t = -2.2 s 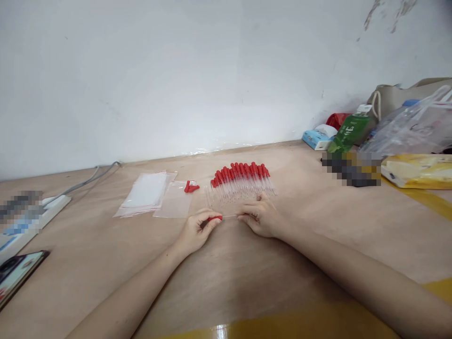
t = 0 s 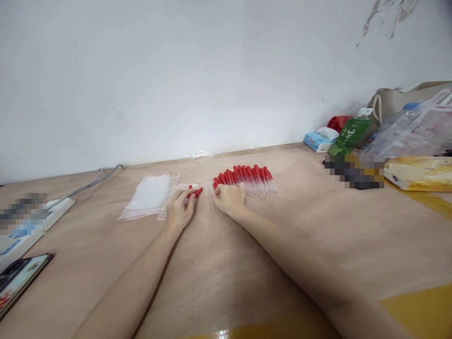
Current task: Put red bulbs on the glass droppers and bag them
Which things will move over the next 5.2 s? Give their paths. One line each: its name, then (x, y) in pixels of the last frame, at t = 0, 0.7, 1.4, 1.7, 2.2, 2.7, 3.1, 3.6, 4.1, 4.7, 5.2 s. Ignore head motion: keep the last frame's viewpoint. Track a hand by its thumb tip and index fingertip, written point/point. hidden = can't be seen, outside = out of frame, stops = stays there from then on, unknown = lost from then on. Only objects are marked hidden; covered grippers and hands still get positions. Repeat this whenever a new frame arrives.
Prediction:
red rubber bulb: (189, 191) (188, 194) (220, 211) (223, 217) (225, 223) (226, 225) (232, 193) (239, 175) hidden hidden hidden
glass dropper tube: (215, 198) (224, 192) (240, 209) (238, 214) (237, 221) (236, 222) (245, 200) hidden hidden hidden hidden
red rubber bulb: (197, 193) (197, 193) (197, 193) (197, 193) (197, 193) (197, 193) (197, 193) (197, 193) (194, 197) (198, 202) (217, 210)
glass dropper tube: hidden hidden hidden hidden hidden hidden hidden (209, 202) (209, 202) (212, 203) (237, 205)
left hand: (193, 196)/(196, 190) (194, 196)/(191, 187) (225, 215)/(226, 210) (225, 219)/(228, 215) (228, 226)/(230, 223) (229, 228)/(231, 225) (203, 198)/(202, 187) (200, 200)/(201, 190) (196, 198)/(198, 197) (202, 201)/(203, 199) (216, 211)/(217, 208)
right hand: (216, 193)/(218, 196) (227, 194)/(227, 196) (252, 212)/(241, 209) (250, 213)/(242, 215) (252, 217)/(243, 219) (245, 219)/(239, 222) (250, 205)/(248, 207) (238, 180)/(241, 186) (212, 196)/(218, 200) (213, 194)/(218, 199) (249, 208)/(244, 206)

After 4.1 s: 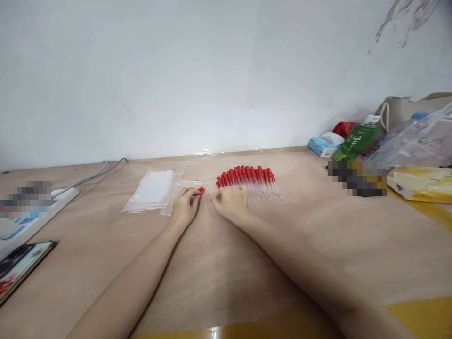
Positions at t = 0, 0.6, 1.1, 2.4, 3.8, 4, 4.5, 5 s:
red rubber bulb: (198, 193) (201, 198) (222, 207) (225, 214) hidden hidden hidden hidden
glass dropper tube: (212, 201) (214, 201) (240, 204) (236, 214) (234, 188) hidden hidden hidden
red rubber bulb: (202, 189) (202, 189) (202, 189) (202, 189) (211, 194) (208, 194) (200, 192) (206, 198)
glass dropper tube: (208, 203) (208, 203) (208, 203) (208, 203) (208, 203) (208, 203) (215, 198) (222, 188)
left hand: (199, 195)/(201, 194) (205, 198)/(205, 196) (219, 209)/(220, 206) (226, 217)/(229, 213) (212, 201)/(216, 196) (209, 201)/(213, 200) (200, 195)/(203, 193) (206, 200)/(211, 195)
right hand: (215, 194)/(220, 198) (216, 192)/(220, 198) (252, 208)/(246, 205) (249, 213)/(240, 215) (235, 189)/(237, 195) (226, 186)/(229, 192) (211, 196)/(218, 198) (231, 192)/(228, 192)

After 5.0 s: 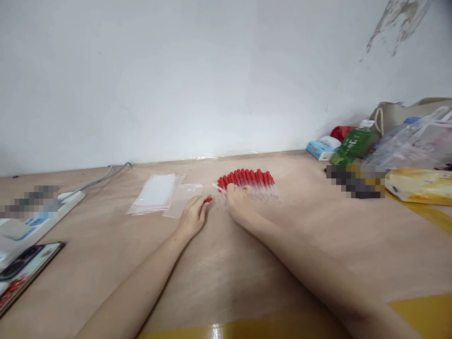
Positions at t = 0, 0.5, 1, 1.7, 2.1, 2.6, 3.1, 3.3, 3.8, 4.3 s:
red rubber bulb: (207, 201) (225, 215) (227, 216) (229, 222) (230, 218) (217, 200) (211, 182) (215, 184) stops
glass dropper tube: (221, 190) (241, 213) (239, 216) (238, 221) (237, 218) (226, 220) (214, 198) (219, 199) stops
left hand: (207, 202)/(211, 198) (229, 217)/(231, 215) (229, 218)/(232, 217) (233, 224)/(233, 224) (231, 220)/(234, 219) (220, 202)/(215, 199) (218, 184)/(213, 182) (215, 183)/(214, 183) (218, 197)/(220, 194) (205, 220)/(198, 207)
right hand: (231, 194)/(228, 194) (251, 215)/(245, 213) (250, 216)/(242, 216) (246, 219)/(243, 223) (242, 218)/(244, 223) (237, 227)/(237, 228) (258, 210)/(257, 213) (258, 211)/(256, 214) (258, 224)/(247, 217) (262, 228)/(251, 217)

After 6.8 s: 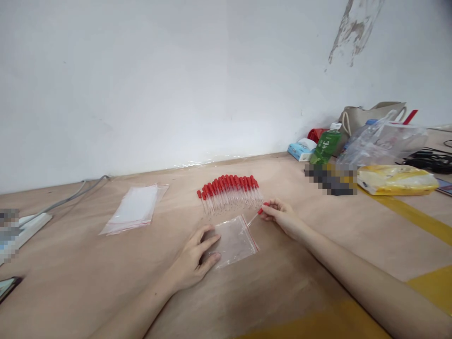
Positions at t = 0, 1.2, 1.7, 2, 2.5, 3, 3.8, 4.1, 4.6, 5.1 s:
clear zip bag: (232, 242) (237, 237) (236, 230) (237, 232) stops
glass dropper with red bulb: (259, 213) (246, 234) (249, 229) (243, 235) stops
glass dropper with red bulb: hidden hidden hidden (257, 185) (254, 179) (271, 188) (255, 221) (243, 231) (244, 235) (244, 235)
glass dropper with red bulb: hidden hidden hidden hidden hidden hidden hidden (257, 187) (261, 183) (268, 185)
left hand: (216, 256)/(222, 236) (228, 257)/(237, 232) (218, 252)/(225, 237) (218, 252)/(226, 237) (219, 253)/(227, 238) (219, 253)/(226, 234) (219, 253)/(224, 228) (219, 253)/(225, 230) (219, 253)/(223, 241) (217, 248)/(225, 237)
right hand: (263, 206)/(268, 206) (250, 233)/(253, 231) (257, 231)/(256, 227) (261, 219)/(254, 218) (251, 176)/(251, 179) (273, 173)/(274, 180) (263, 219)/(263, 217) (257, 225)/(251, 223) (256, 189)/(260, 183) (264, 188)/(266, 178)

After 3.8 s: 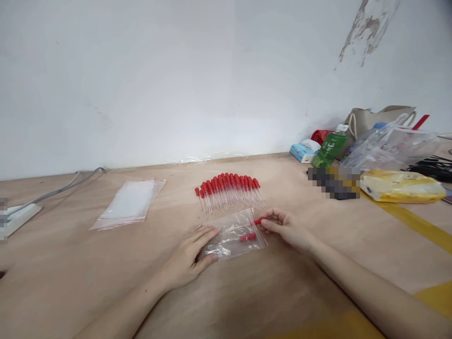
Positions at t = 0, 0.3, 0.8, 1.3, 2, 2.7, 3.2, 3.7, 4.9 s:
glass dropper with red bulb: (255, 223) (241, 233) (242, 237) stops
glass dropper with red bulb: hidden (258, 187) (262, 183) (270, 185) (274, 215) (241, 233) stops
glass dropper with red bulb: hidden hidden hidden hidden hidden (259, 188) (260, 182) hidden (240, 226)
left hand: (215, 255)/(222, 229) (215, 255)/(222, 231) (215, 255)/(219, 242) (213, 250)/(222, 238) (212, 247)/(221, 234) (215, 251)/(221, 232) (214, 251)/(219, 239) (215, 252)/(221, 238) (214, 251)/(219, 228)
right hand: (263, 221)/(263, 218) (256, 227)/(250, 225) (256, 189)/(261, 183) (265, 189)/(267, 178) (273, 213)/(275, 206) (262, 225)/(253, 216) (257, 185)/(259, 183) unknown

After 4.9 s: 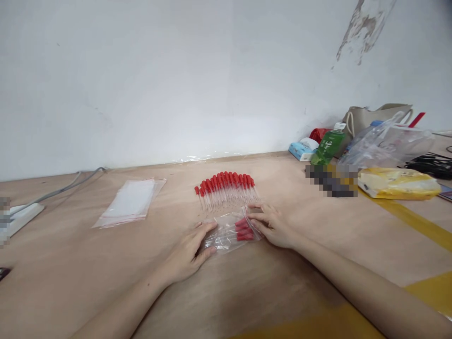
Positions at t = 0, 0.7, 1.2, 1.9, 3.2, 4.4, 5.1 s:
clear zip bag: (232, 232) (236, 232) (235, 232) (234, 231) (233, 231) hidden (168, 195)
glass dropper with red bulb: (253, 186) (255, 182) (259, 174) (272, 201) (235, 220) hidden hidden
glass dropper with red bulb: hidden hidden hidden hidden (286, 194) (293, 201) (274, 202)
right hand: (254, 221)/(246, 217) (253, 189)/(254, 188) (262, 179)/(257, 176) (267, 200)/(278, 193) (256, 221)/(251, 222) (297, 203)/(293, 191) (270, 202)/(268, 193)

